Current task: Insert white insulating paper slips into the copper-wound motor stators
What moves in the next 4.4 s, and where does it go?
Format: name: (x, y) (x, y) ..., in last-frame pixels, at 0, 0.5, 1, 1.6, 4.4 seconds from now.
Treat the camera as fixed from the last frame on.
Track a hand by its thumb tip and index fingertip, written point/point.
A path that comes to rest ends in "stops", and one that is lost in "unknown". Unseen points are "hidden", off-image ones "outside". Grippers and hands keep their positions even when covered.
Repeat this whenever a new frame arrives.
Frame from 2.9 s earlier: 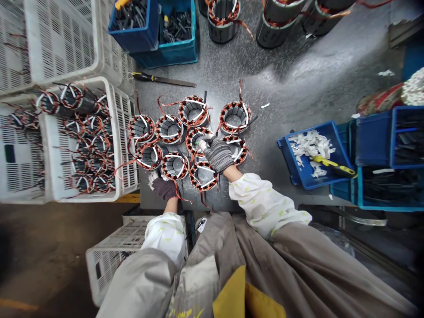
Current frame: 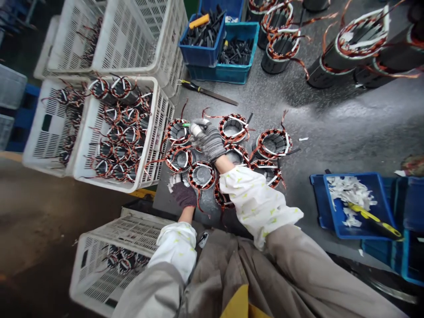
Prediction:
green marker pen: hidden hidden hidden (184, 156) (254, 205)

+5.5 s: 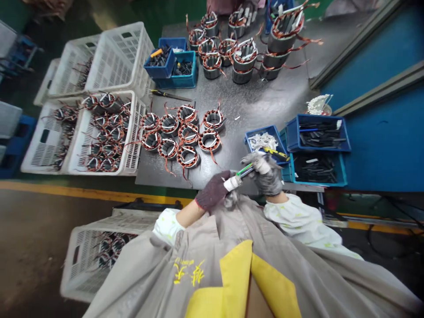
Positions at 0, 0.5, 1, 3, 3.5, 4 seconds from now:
copper-wound motor stator: (168, 148) (168, 148) (174, 154) (83, 144) (103, 125) (92, 121)
copper-wound motor stator: (187, 156) (187, 156) (194, 161) (95, 154) (110, 124) (110, 121)
left hand: (242, 178)/(238, 184) (164, 181)/(163, 178) (178, 167)/(178, 160) (84, 144)/(89, 142) (108, 132)/(109, 130) (99, 128)/(98, 121)

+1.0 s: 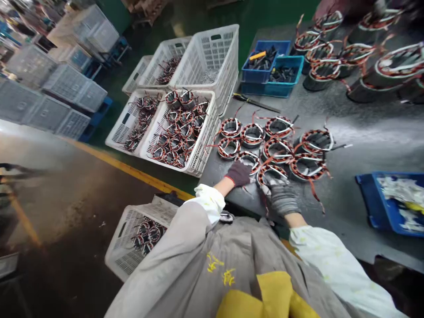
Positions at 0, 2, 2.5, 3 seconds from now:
copper-wound motor stator: (248, 163) (155, 129) (171, 114) (165, 109)
copper-wound motor stator: (272, 178) (171, 143) (182, 115) (181, 113)
left hand: (249, 178)/(248, 170) (159, 130)/(160, 129) (175, 122)/(175, 120) (171, 117)/(171, 110)
right hand: (264, 183)/(264, 178) (170, 141)/(175, 146) (173, 121)/(180, 121) (197, 125)/(199, 128)

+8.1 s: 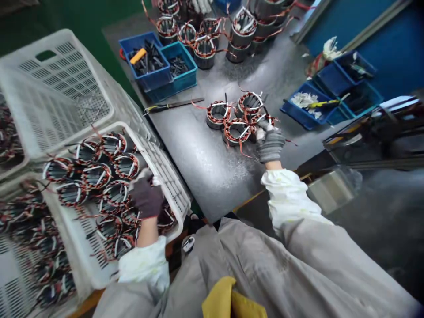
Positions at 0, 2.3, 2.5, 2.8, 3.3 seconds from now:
copper-wound motor stator: (237, 132) (104, 216) (102, 215) (98, 214) (95, 213)
copper-wound motor stator: (265, 126) (144, 239) (148, 218) (151, 201) (147, 202)
left hand: (155, 179)/(151, 174) (121, 216)/(117, 213) unknown
right hand: (256, 132)/(256, 127) (149, 244)/(159, 231) (151, 230)/(159, 217) (154, 215)/(150, 210) (242, 156)/(239, 150)

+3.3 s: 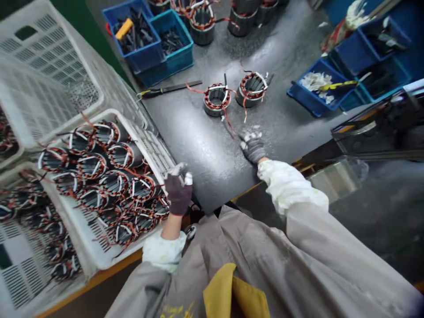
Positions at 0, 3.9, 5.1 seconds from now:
left hand: (185, 174)/(184, 167) (145, 248)/(148, 252) (232, 130)/(229, 123)
right hand: (242, 146)/(239, 139) (172, 243)/(166, 239) unknown

